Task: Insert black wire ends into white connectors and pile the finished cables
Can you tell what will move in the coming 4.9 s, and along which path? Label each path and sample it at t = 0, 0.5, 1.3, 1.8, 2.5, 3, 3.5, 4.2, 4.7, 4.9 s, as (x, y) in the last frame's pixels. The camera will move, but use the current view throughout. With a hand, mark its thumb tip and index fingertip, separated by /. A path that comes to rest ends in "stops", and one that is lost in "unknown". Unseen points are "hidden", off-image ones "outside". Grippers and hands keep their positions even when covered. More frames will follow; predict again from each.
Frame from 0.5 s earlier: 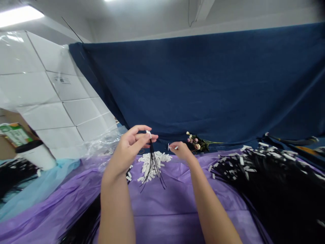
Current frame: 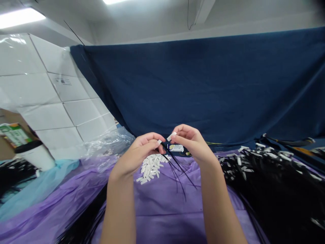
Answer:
black wire bundle with white connector: (172, 160) (165, 166) (169, 161) (161, 161) (166, 156) (166, 156) (166, 157) (164, 160) (161, 161) (161, 161)
small white connector: (171, 136) (170, 136) (169, 130) (165, 129) (163, 125) (162, 124) (165, 127) (163, 133) stops
left hand: (162, 142)/(165, 142) (169, 136)/(168, 142) (169, 131)/(169, 137) (165, 128)/(165, 135) (163, 126)/(164, 131) (161, 125)/(163, 131) (166, 128)/(167, 135) (166, 134)/(162, 142) (163, 134)/(158, 141) (165, 135)/(159, 143)
right hand: (171, 136)/(174, 136) (167, 137)/(172, 138) (168, 141)/(169, 147) (189, 124)/(193, 124) (185, 131)/(184, 125) (183, 127)/(182, 129) (183, 128)/(182, 131) (182, 133)/(179, 134) (178, 135)/(176, 137) (176, 136)/(174, 137)

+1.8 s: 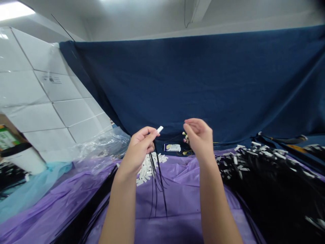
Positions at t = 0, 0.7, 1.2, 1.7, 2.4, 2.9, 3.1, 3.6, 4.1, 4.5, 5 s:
black wire bundle with white connector: (155, 164) (160, 158) (160, 159) (160, 159) (157, 163) (154, 164) (154, 165) (157, 165) (161, 158) stops
small white connector: (159, 129) (157, 125) (156, 125) (159, 128) (157, 134) (155, 135) (156, 136) (159, 136) (149, 129) (146, 128) (146, 128)
left hand: (159, 129)/(159, 137) (156, 127)/(158, 132) (155, 126)/(158, 132) (160, 129)/(162, 136) (160, 135)/(155, 144) (157, 135)/(151, 143) (159, 136)/(152, 144) (161, 137)/(157, 144) (152, 130)/(149, 136) (149, 129)/(147, 134) (148, 128)/(145, 133)
right hand: (185, 124)/(188, 124) (180, 132)/(179, 125) (178, 128)/(177, 129) (177, 129)/(177, 132) (176, 134)/(174, 136) (172, 136)/(170, 138) (170, 137)/(168, 139) (172, 135)/(169, 138) (176, 138)/(174, 141) (167, 149)/(163, 156) (163, 150)/(160, 157)

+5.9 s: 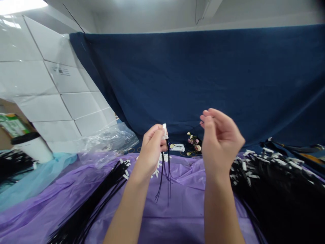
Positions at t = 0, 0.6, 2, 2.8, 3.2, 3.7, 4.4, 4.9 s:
black wire bundle with white connector: (167, 157) (169, 160) (170, 165) (170, 166) (172, 166) (172, 159) (176, 157) (177, 157)
small white connector: (165, 128) (171, 130) (176, 136) (177, 138) (178, 135) (163, 127) (166, 128) (167, 129)
left hand: (166, 131)/(165, 137) (171, 132)/(170, 139) (178, 138)/(174, 146) (179, 140)/(173, 148) (180, 137)/(175, 146) (167, 128)/(164, 133) (167, 128)/(165, 133) (167, 129)/(167, 133)
right hand: (210, 118)/(210, 112) (194, 134)/(192, 132) (185, 134)/(185, 161) (183, 136)/(193, 165) (183, 135)/(185, 159) (197, 138)/(197, 137) (175, 142)/(170, 146) (172, 141)/(171, 146)

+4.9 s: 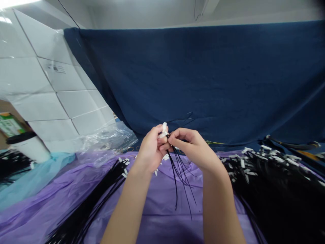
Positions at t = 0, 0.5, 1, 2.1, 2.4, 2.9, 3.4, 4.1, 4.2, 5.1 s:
black wire bundle with white connector: (175, 155) (172, 156) (170, 156) (168, 154) (169, 154) (173, 154) (172, 154) (164, 157) stops
right hand: (170, 140)/(169, 144) (168, 140)/(168, 145) (168, 143)/(167, 145) (172, 141)/(170, 146) (177, 143)/(176, 150) (192, 124)/(190, 125) (246, 113)/(252, 113) (189, 126)/(188, 131) (186, 127)/(186, 131) (186, 129)/(186, 132)

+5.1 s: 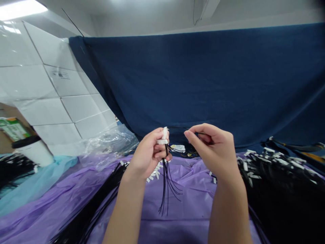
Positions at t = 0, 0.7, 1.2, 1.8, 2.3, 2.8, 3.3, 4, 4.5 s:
small white connector: (166, 131) (166, 132) (171, 134) (171, 135) (170, 133) (161, 128) stops
left hand: (167, 131)/(166, 138) (169, 133)/(166, 139) (172, 135)/(170, 144) (175, 134)/(171, 142) (172, 132)/(170, 139) (161, 129)/(160, 132) (162, 129)/(159, 133) (162, 129)/(159, 134) (165, 129)/(161, 134)
right hand: (188, 133)/(187, 136) (189, 132)/(188, 135) (186, 134)/(185, 135) (185, 132)/(183, 135) (184, 132)/(182, 130) (175, 150)/(172, 154) (175, 146)/(175, 152) (175, 149)/(170, 152) (173, 147)/(170, 150)

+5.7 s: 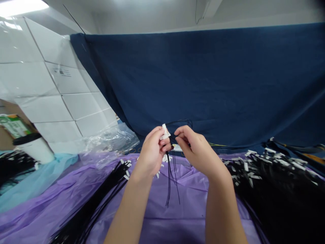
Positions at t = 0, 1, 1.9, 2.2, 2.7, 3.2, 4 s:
black wire bundle with white connector: (171, 156) (174, 154) (170, 157) (168, 160) (164, 162) (166, 167) (170, 152)
small white connector: (164, 128) (167, 128) (169, 130) (171, 130) (173, 133) (177, 135) (162, 127)
left hand: (167, 129)/(163, 135) (170, 129)/(166, 134) (171, 131)/(171, 136) (172, 131)/(172, 138) (176, 133)/(173, 141) (180, 136)/(178, 145) (164, 128)/(163, 132)
right hand: (180, 139)/(175, 139) (205, 125)/(203, 122) (195, 132)/(196, 138) (189, 133)/(191, 140) (190, 133)/(190, 138) (188, 132)/(188, 138) (188, 141)/(185, 145)

